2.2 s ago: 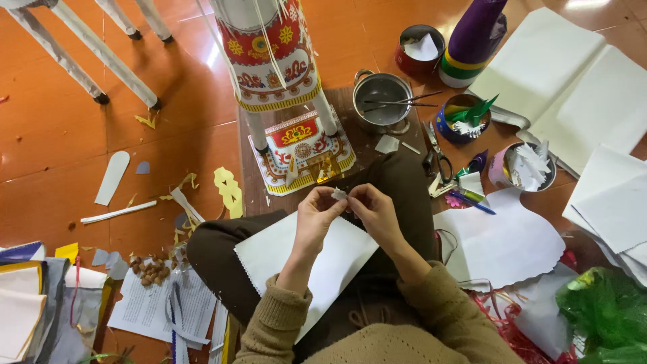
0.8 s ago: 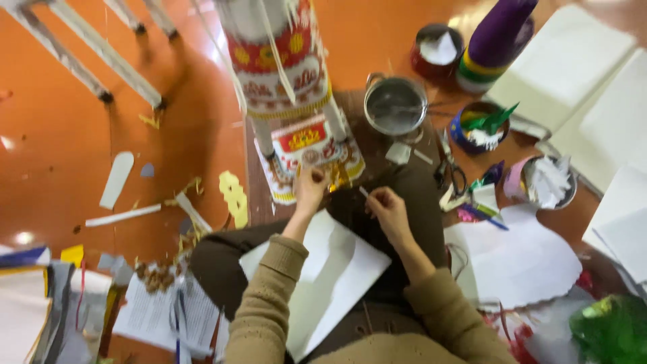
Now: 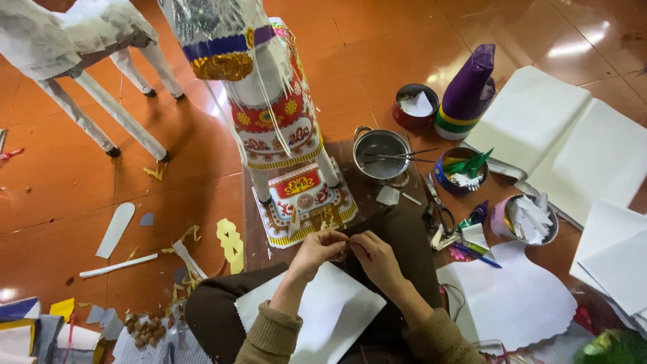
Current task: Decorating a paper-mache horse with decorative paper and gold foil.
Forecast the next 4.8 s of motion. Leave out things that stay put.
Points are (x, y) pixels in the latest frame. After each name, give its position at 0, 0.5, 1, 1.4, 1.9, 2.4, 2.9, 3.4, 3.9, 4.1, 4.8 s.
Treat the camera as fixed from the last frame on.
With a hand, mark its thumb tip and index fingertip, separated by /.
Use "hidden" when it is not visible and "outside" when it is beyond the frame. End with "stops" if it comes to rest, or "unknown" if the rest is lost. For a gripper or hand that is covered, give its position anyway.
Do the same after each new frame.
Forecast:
small gold foil strip: (348, 241) (350, 246) (353, 269) (354, 285) (356, 280) (357, 277) (353, 275) (355, 270) (350, 270) (348, 269) (343, 258)
left hand: (346, 244)/(347, 239) (347, 259)/(346, 256) (353, 283)/(348, 278) (358, 292)/(349, 287) (359, 291)/(353, 282) (356, 284)/(356, 275) (353, 281)/(355, 272) (353, 279)/(355, 271) (352, 274)/(348, 256) (346, 268)/(336, 250) (346, 266)/(335, 247)
right hand: (353, 242)/(349, 241) outside outside (356, 291)/(357, 290) (354, 275)/(359, 280) (358, 268)/(359, 271) (358, 272)/(358, 270) (353, 271)/(355, 270) (347, 281)/(348, 270) (348, 280)/(347, 263) (351, 270)/(353, 268)

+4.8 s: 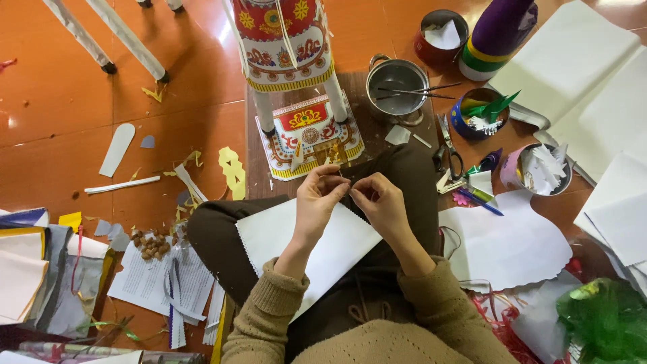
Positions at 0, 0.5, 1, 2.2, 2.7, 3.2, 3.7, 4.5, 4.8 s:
small gold foil strip: (346, 179) (347, 179) (346, 181) (348, 182) (348, 183) (352, 183) (354, 186) (349, 192) (341, 194)
left hand: (348, 185)/(338, 166) (348, 187)/(339, 167) (349, 191)/(340, 165) (350, 193)/(345, 171) (346, 194)/(345, 169) (347, 191)/(344, 164) (349, 190)/(342, 163) (347, 196)/(339, 170) (336, 198)/(330, 174)
right hand: (353, 192)/(354, 190) (352, 190)/(355, 189) (352, 191)/(354, 190) (357, 194)/(355, 192) (356, 195)/(354, 194) (353, 198)/(352, 197) (352, 199)/(352, 198) (352, 185)/(348, 181) (342, 184)/(342, 184)

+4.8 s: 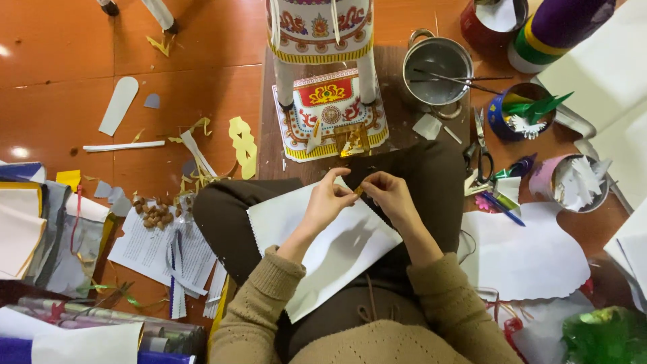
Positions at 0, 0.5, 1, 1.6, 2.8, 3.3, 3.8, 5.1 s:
small gold foil strip: (359, 190) (367, 139) (350, 145) stops
white paper ear with gold center: (314, 135) (315, 132) (310, 121) (343, 132) (342, 146) (357, 155) (340, 146) (329, 135)
white paper ear with gold center: hidden hidden hidden (349, 134) (365, 135) (362, 153) (383, 135) (376, 124)
thin dark glue brush: (462, 79) (462, 79) (462, 79) (462, 79) (462, 79) (462, 79) (462, 79) (428, 100)
left hand: (356, 198)/(352, 170) (311, 143)/(309, 138) (308, 128)/(304, 128) (341, 144)/(338, 130) (345, 150)/(342, 138) (353, 168)/(357, 167) (334, 155)/(336, 152) (329, 146)/(334, 142)
right hand: (363, 183)/(364, 183) (366, 139)/(368, 135) (358, 138)/(360, 130) (341, 158)/(336, 151) (364, 138)/(364, 139) (352, 164)/(355, 170) (384, 137)/(384, 139) (446, 120)/(440, 111)

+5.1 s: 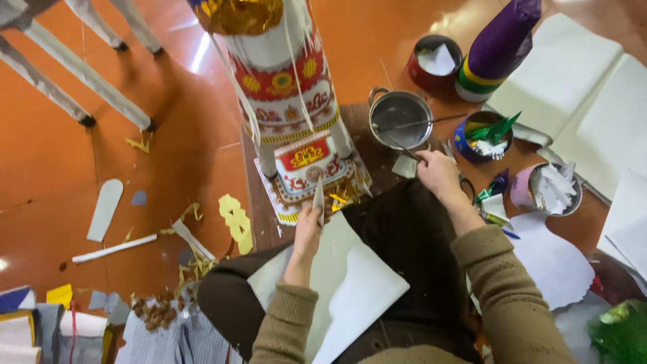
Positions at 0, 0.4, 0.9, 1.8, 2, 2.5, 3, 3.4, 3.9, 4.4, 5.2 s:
white paper ear with gold center: (361, 177) (361, 177) (361, 177) hidden hidden hidden hidden (335, 192) (338, 197) (328, 186) (330, 176)
thin dark glue brush: (400, 146) (379, 177) (359, 204) (416, 126) stops
left hand: (321, 209)/(324, 203) (328, 210)/(322, 194) (333, 217)/(326, 198) (326, 211)/(317, 196) (325, 211)/(317, 197) (331, 211)/(325, 199) (326, 205)/(325, 206) (327, 205)/(329, 208) (333, 207)/(324, 197) (327, 209)/(335, 194) (335, 207)/(333, 194)
right hand: (422, 161)/(414, 154) (411, 196)/(403, 186) (399, 200)/(389, 202) (342, 177)/(339, 168) (338, 185)/(337, 183) (335, 200)/(332, 198) (328, 200)/(330, 191) (322, 200)/(327, 197) (340, 185)/(341, 186) (350, 169)/(352, 171) (339, 204)/(333, 197)

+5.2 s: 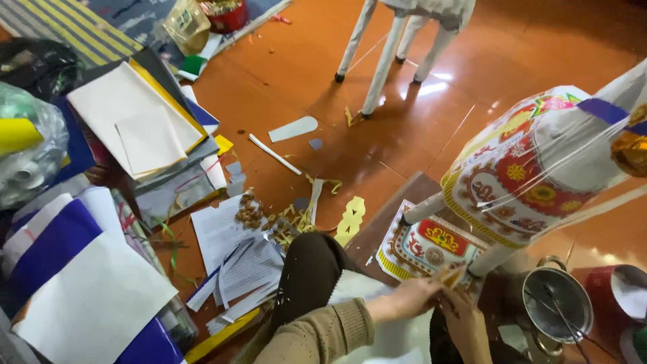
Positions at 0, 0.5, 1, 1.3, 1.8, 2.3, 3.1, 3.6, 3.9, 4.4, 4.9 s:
white paper ear with gold center: (445, 276) (435, 271) (438, 271) (441, 271) (433, 264) (429, 261) (438, 261) (437, 257) (431, 246) (490, 254) (455, 246)
white paper ear with gold center: (456, 277) (436, 281) (441, 279) (443, 280) (438, 274) (435, 265) (435, 253) (433, 248) (440, 260) (500, 260) (513, 279)
thin dark glue brush: (564, 318) (561, 317) (555, 308) (566, 311) (544, 314) (463, 317) (466, 314) (483, 325) (572, 327) (583, 338) (583, 338)
left hand: (439, 302)/(449, 292) (434, 296)/(431, 291) (440, 294)/(431, 290) (444, 297)/(435, 294) (436, 286)/(431, 287) (435, 270)/(436, 271) (435, 266)/(436, 272) (427, 268)/(423, 273) (437, 269)/(433, 272) (481, 284)/(485, 279) (439, 275)/(462, 271)
right hand: (443, 304)/(442, 293) (574, 326)/(580, 327) (566, 327)/(564, 328) (564, 333)/(565, 334) (551, 354)/(546, 342) (481, 357)/(478, 343) (480, 349)/(479, 338) (489, 352)/(487, 341) (569, 357)/(568, 359) (489, 289)/(489, 271) (493, 306)/(500, 295)

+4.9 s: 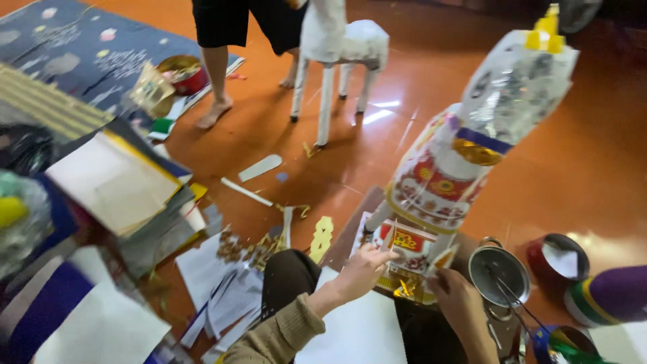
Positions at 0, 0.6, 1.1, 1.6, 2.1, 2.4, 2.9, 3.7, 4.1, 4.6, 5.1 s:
white paper ear with gold center: (389, 239) (353, 183) outside outside (512, 16) (494, 24) (504, 13) (497, 25) (500, 16) stops
white paper ear with gold center: (441, 257) (481, 250) (641, 36) (615, 30) (604, 48) (611, 49) (586, 52) (578, 50) (581, 44) (588, 42) (570, 49)
left hand: (382, 265)/(397, 257) (353, 210)/(365, 199) (486, 45)/(517, 2) (504, 46)/(544, 0) (500, 80)/(538, 40) (511, 69)/(536, 24) (503, 67)/(539, 28) (499, 80)/(521, 33) (496, 59)/(537, 19) (547, 63)/(605, 14) (428, 102)/(437, 98)
right hand: (430, 282)/(435, 273) (468, 270)/(471, 269) (590, 76)/(590, 88) (553, 68)/(560, 78) (545, 93)/(546, 85) (542, 96)/(550, 81) (556, 110)/(552, 83) (564, 114)/(550, 88) (573, 109)/(552, 89) (577, 100)/(569, 70) (526, 152)/(515, 138)

